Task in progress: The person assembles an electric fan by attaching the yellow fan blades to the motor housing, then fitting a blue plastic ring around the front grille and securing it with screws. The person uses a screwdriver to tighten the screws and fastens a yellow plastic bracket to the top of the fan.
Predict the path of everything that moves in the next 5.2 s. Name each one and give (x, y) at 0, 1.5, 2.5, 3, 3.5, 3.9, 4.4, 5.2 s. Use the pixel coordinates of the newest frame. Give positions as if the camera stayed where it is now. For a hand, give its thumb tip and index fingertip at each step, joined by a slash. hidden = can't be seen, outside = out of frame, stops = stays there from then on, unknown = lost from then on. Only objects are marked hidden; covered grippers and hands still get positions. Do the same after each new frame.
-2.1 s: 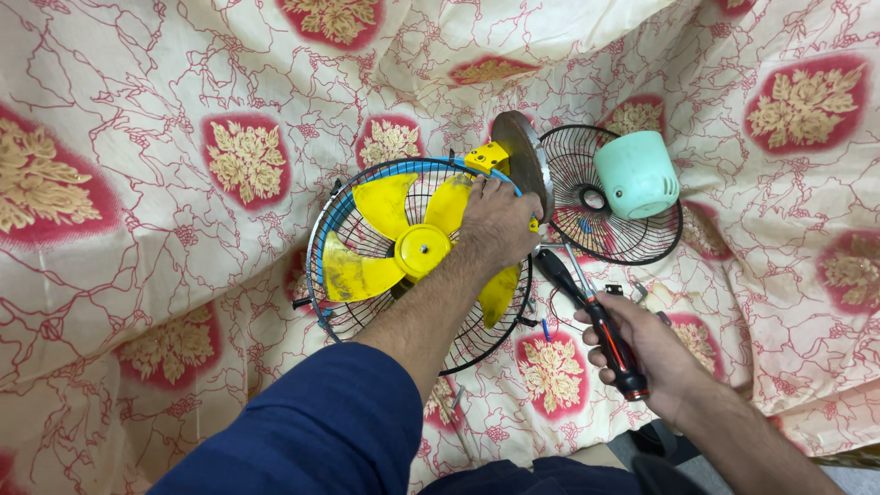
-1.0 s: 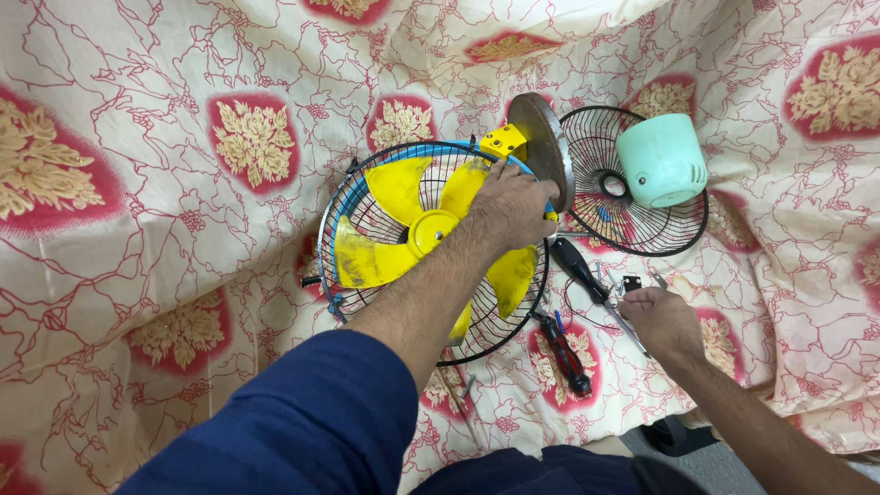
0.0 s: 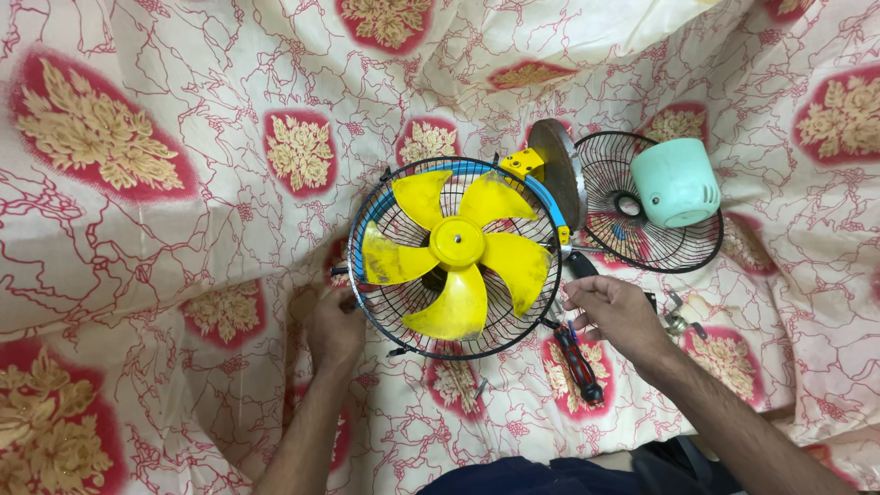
small blue plastic piece: hidden (535, 265) hidden hidden (543, 266) (539, 273) (532, 276) (329, 253)
small metal screw: (564, 287) (542, 262) hidden hidden (544, 255) (541, 259) (537, 260) (573, 248)
left hand: (361, 304)/(356, 292) (521, 263)/(524, 263) (517, 259)/(523, 264) (517, 259)/(518, 265) (533, 260)/(538, 264) (533, 256)/(539, 263) (527, 258)/(533, 258) (329, 262)/(321, 253)
right hand: (573, 292)/(568, 296) (552, 267)/(545, 256) (539, 272)/(537, 261) (533, 276)/(537, 262) (548, 262)/(549, 258) (546, 264)/(545, 261) (547, 266)/(545, 261) (593, 250)/(589, 250)

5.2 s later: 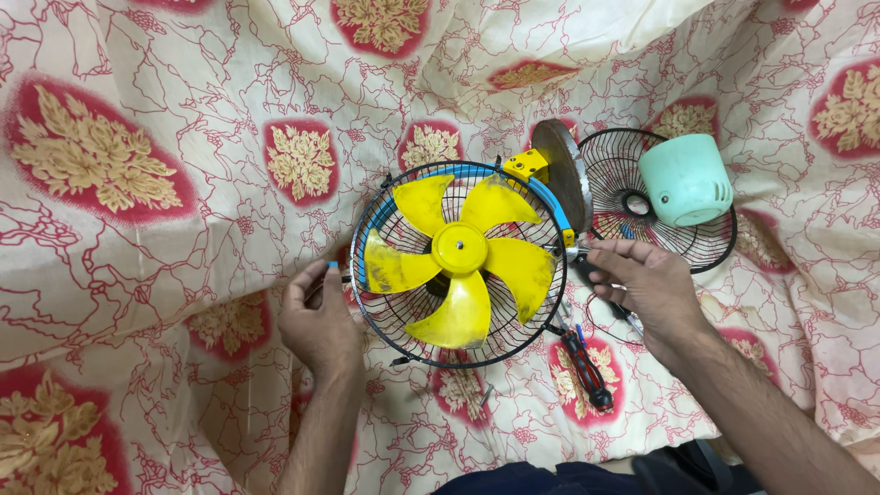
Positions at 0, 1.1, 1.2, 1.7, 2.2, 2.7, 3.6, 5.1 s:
red and black screwdriver: (586, 368) (586, 368) (586, 368) (586, 368) (586, 368) (593, 368) (626, 340) (631, 329)
small blue plastic piece: (333, 265) (569, 225) (570, 225) (571, 226) (572, 228) (568, 223) stops
left hand: (332, 274)/(324, 266) (576, 232)/(580, 200) (569, 235)/(571, 211) (558, 241)/(562, 220) (574, 257)/(574, 230) (577, 248)/(577, 221) (572, 244)/(577, 217) (554, 245)/(572, 219)
right hand: (598, 253)/(593, 252) (573, 253)/(579, 232) (575, 249)/(579, 233) (576, 252)/(574, 228) (586, 280)/(588, 260) (570, 356)/(585, 342) (610, 312)/(605, 322) (609, 292)/(606, 313)

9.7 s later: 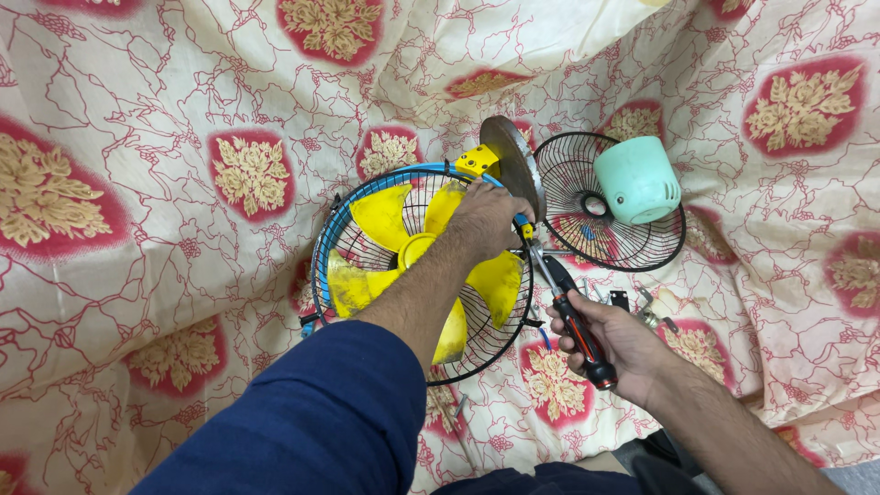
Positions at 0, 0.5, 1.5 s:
red and black screwdriver: (582, 336) (583, 336) (586, 356)
right hand: (571, 291)/(555, 314) (573, 292)/(558, 312) (568, 331)/(568, 341)

